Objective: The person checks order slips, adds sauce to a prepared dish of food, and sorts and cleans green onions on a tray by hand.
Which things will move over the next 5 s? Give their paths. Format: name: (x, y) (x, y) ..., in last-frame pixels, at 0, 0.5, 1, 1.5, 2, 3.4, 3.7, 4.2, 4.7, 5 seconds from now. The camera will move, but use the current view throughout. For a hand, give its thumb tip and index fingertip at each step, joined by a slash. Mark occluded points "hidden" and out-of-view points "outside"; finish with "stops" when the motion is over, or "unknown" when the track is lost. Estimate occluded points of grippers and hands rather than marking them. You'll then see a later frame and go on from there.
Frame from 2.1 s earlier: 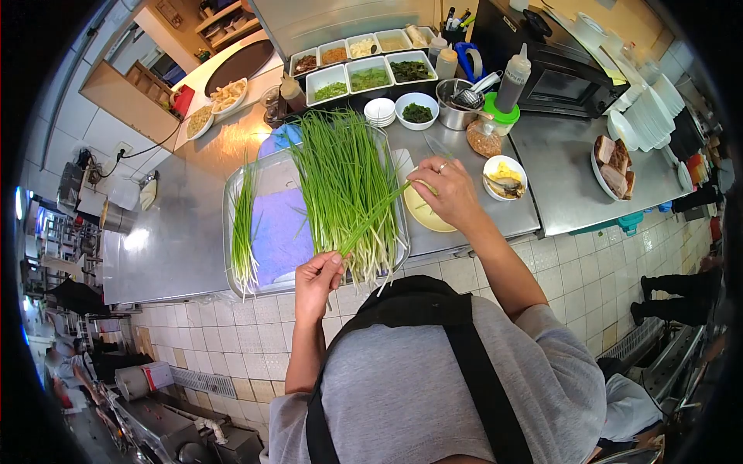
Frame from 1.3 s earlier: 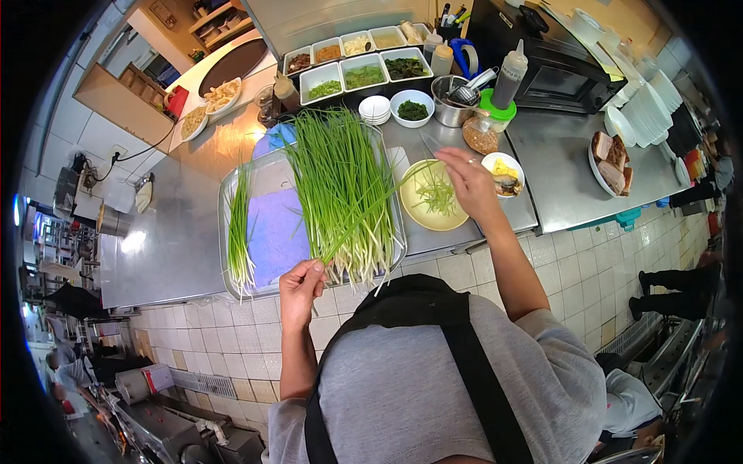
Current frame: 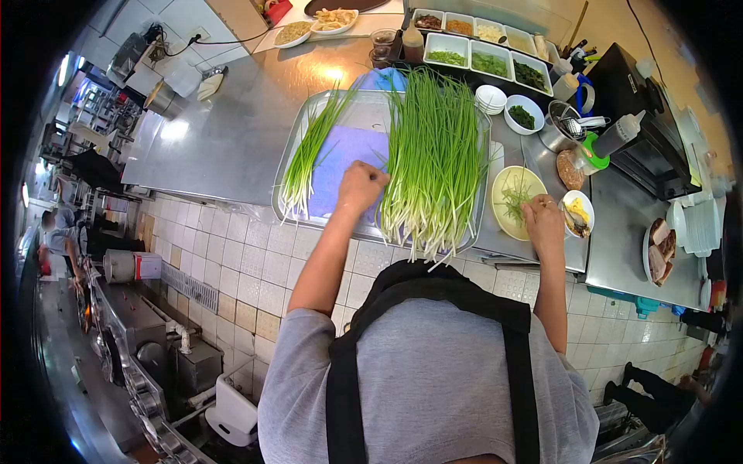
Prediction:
green onion stalk: hidden (356, 151) (399, 142) (459, 186) (448, 197) hidden hidden hidden hidden hidden
green onion stalk: hidden hidden hidden hidden hidden (464, 179) (460, 182) (464, 188) (447, 189) (459, 200)
left hand: (382, 177)/(377, 176) (358, 159)/(360, 157) (405, 154)/(406, 149) (428, 206)/(429, 203) (411, 216)/(415, 212) (464, 169)/(472, 168) (459, 170)/(467, 172) (460, 182)/(470, 182) (438, 197)/(444, 207) (443, 218)/(444, 224)
right hand: (528, 210)/(531, 202) (515, 193)/(515, 184) (458, 210)/(454, 206) (533, 168)/(532, 157) (528, 168)/(524, 161) (476, 206)/(471, 206) (473, 204)/(468, 198) (484, 198)/(482, 199) (502, 210)/(500, 205) (470, 208)/(467, 202)

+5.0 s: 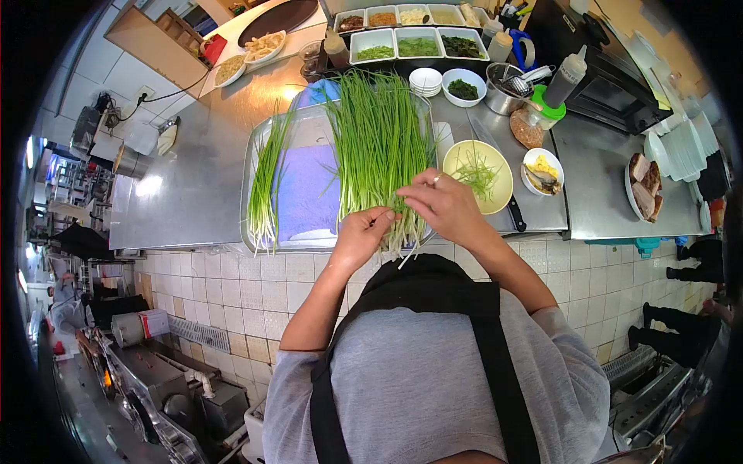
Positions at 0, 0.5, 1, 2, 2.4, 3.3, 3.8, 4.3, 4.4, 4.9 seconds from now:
green onion stalk: (402, 193) (402, 191) (397, 195) (298, 175) hidden hidden hidden hidden hidden hidden
left hand: (392, 214)/(397, 219) (361, 217)/(371, 222) (354, 225)/(363, 230) (288, 196)/(296, 199) (355, 183)/(351, 179) (364, 190)/(367, 188) (368, 185)/(372, 184) (364, 182)/(372, 180) (365, 180)/(374, 179) (370, 178)/(376, 174)
right hand: (412, 198)/(408, 193) (506, 130)/(506, 126) (442, 171)/(433, 165) (486, 150)/(484, 147) (482, 172)/(486, 170) (390, 200)/(396, 197) (405, 197)/(409, 198) (397, 197)/(399, 195) (392, 201)/(394, 202) (395, 204)/(397, 206)

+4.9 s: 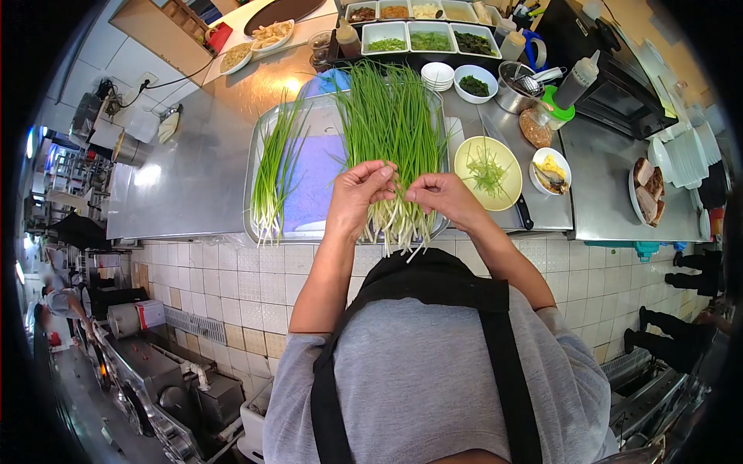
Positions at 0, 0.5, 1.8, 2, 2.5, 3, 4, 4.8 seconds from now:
green onion stalk: (391, 168) (395, 162) (442, 168) (433, 172) (277, 159) hidden hidden hidden
green onion stalk: hidden hidden hidden hidden hidden (401, 171) (435, 181) (312, 197)
left hand: (385, 169)/(390, 165) (387, 158)/(392, 155) (420, 190)/(420, 190) (416, 197)/(417, 197) (274, 178)/(265, 169) (398, 181)/(390, 179) (392, 229)/(398, 232) (297, 229)/(306, 228)
right hand: (409, 196)/(410, 199) (419, 198)/(419, 200) (476, 161)/(472, 151) (459, 163)/(454, 157) (496, 162)/(496, 158) (438, 179)/(440, 176) (479, 142)/(469, 143) (517, 158)/(519, 154)

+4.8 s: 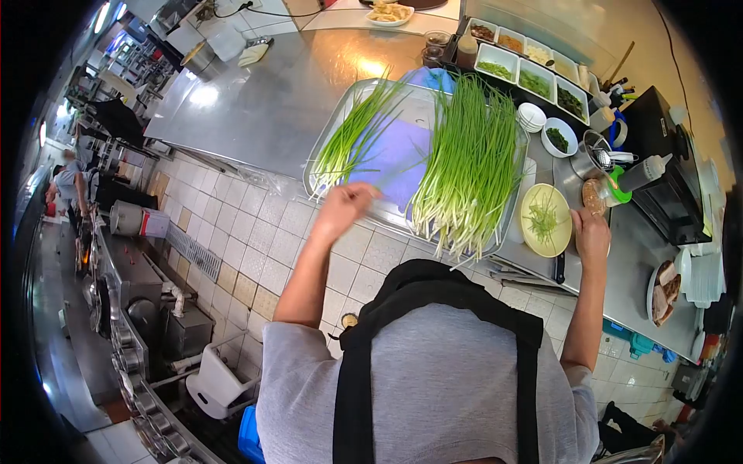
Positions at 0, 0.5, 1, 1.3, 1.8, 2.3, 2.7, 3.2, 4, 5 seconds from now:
green onion stalk: (392, 174) (375, 155) (375, 134) (375, 134) (375, 134) (375, 134) (375, 134) (375, 134) hidden hidden
green onion stalk: hidden hidden hidden (477, 188) (503, 194) (500, 190) (483, 177) (499, 181) (507, 203) (497, 217)
left hand: (368, 197)/(376, 199) (363, 166)/(360, 156) (384, 151)/(381, 138) (466, 202)/(467, 196) (501, 195)/(503, 194) (498, 191)/(498, 188) (485, 166)/(488, 167) (491, 197)/(496, 190) (468, 222)/(472, 220) (459, 222)/(463, 223)
right hand: (577, 216)/(580, 214) (567, 231)/(573, 217) (514, 217)/(517, 216) (489, 208)/(491, 210) (506, 214)/(501, 216) (508, 210)/(504, 212) (506, 225)/(504, 228) (554, 224)/(555, 218) (540, 201)/(537, 189) (539, 221)/(536, 218)

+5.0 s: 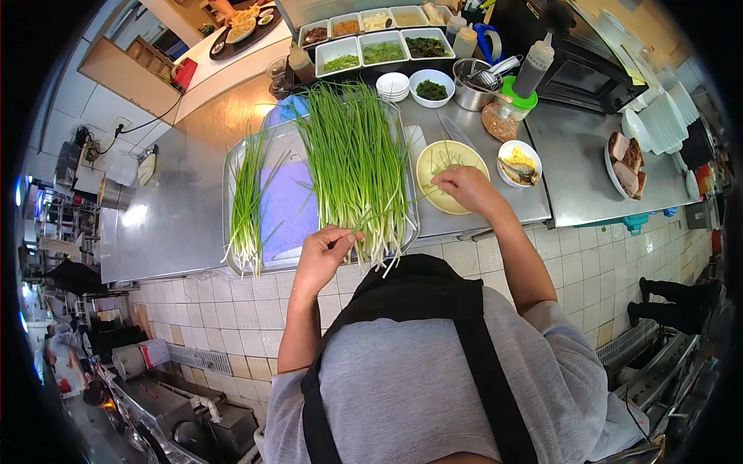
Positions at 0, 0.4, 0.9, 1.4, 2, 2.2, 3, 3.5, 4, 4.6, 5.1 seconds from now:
green onion stalk: (392, 209) (386, 212) (234, 192) hidden hidden hidden hidden hidden hidden hidden hidden
green onion stalk: hidden hidden hidden hidden (343, 193) (345, 190) (357, 183) (340, 205) (375, 203) (394, 175) (381, 172)
left hand: (353, 239)/(359, 237) (348, 239)/(355, 236) (233, 206)/(238, 200) (315, 210)/(313, 203) (334, 204)/(342, 204) (331, 185)/(346, 182) (349, 177)/(355, 176) (266, 177)/(275, 173) (307, 199)/(317, 195) (405, 206)/(410, 196) (395, 182)/(401, 177)
right hand: (441, 184)/(438, 182) (436, 194)/(434, 192) (460, 161)/(458, 157) (412, 186)/(412, 183) (352, 209)/(355, 204) (357, 206)/(358, 208) (381, 205)/(375, 202) (365, 244)/(366, 241) (427, 196)/(418, 195) (448, 194)/(442, 185) (431, 201)/(428, 193)

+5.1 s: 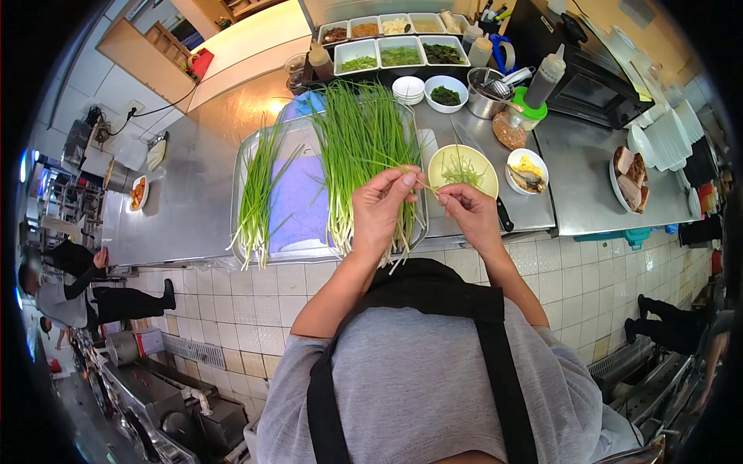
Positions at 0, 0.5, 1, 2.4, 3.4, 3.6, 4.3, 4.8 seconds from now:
green onion stalk: (397, 167) (310, 149) (354, 195) (276, 217) hidden hidden hidden hidden
left hand: (411, 177)/(417, 173) (315, 173)/(320, 166) (315, 227)/(320, 222) (257, 219)/(262, 217) (346, 212)/(350, 206) (374, 205)/(387, 211) (377, 182)/(388, 178) (384, 191)/(394, 180)
right hand: (443, 200)/(440, 191) (479, 181)/(475, 173) (427, 159)/(420, 149) (382, 141)/(377, 139) (389, 205)/(390, 211) (391, 205)/(391, 213) (407, 218)/(405, 219) (408, 212)/(408, 216)

